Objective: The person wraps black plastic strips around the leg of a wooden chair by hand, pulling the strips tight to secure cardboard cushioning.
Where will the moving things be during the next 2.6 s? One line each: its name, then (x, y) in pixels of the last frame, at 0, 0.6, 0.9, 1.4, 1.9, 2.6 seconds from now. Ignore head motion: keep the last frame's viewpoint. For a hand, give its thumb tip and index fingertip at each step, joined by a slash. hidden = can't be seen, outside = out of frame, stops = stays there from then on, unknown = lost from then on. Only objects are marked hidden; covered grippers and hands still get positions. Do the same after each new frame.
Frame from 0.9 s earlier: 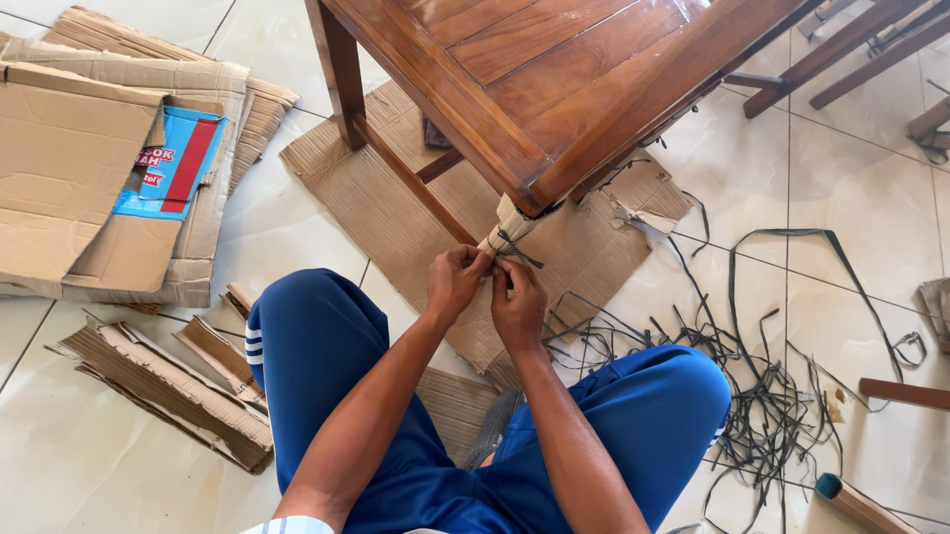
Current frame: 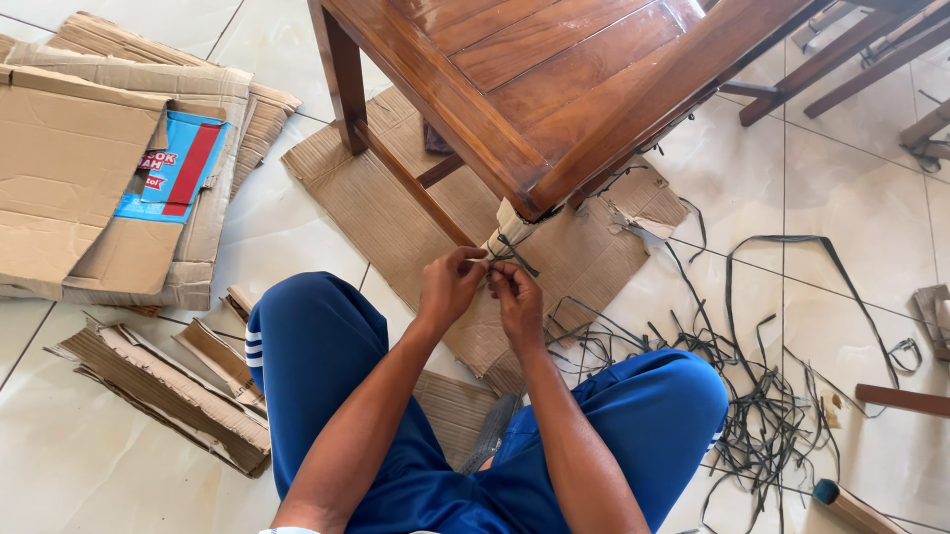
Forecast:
left hand: (486, 267)/(485, 257) (490, 255)/(489, 252) (490, 258)/(490, 254) (485, 255)/(487, 249) (492, 265)/(487, 264) (496, 316)/(487, 311)
right hand: (495, 274)/(491, 268) (499, 276)/(498, 272) (501, 283)/(498, 287) (487, 292)/(487, 297) (489, 294)/(487, 294) (484, 340)/(491, 338)

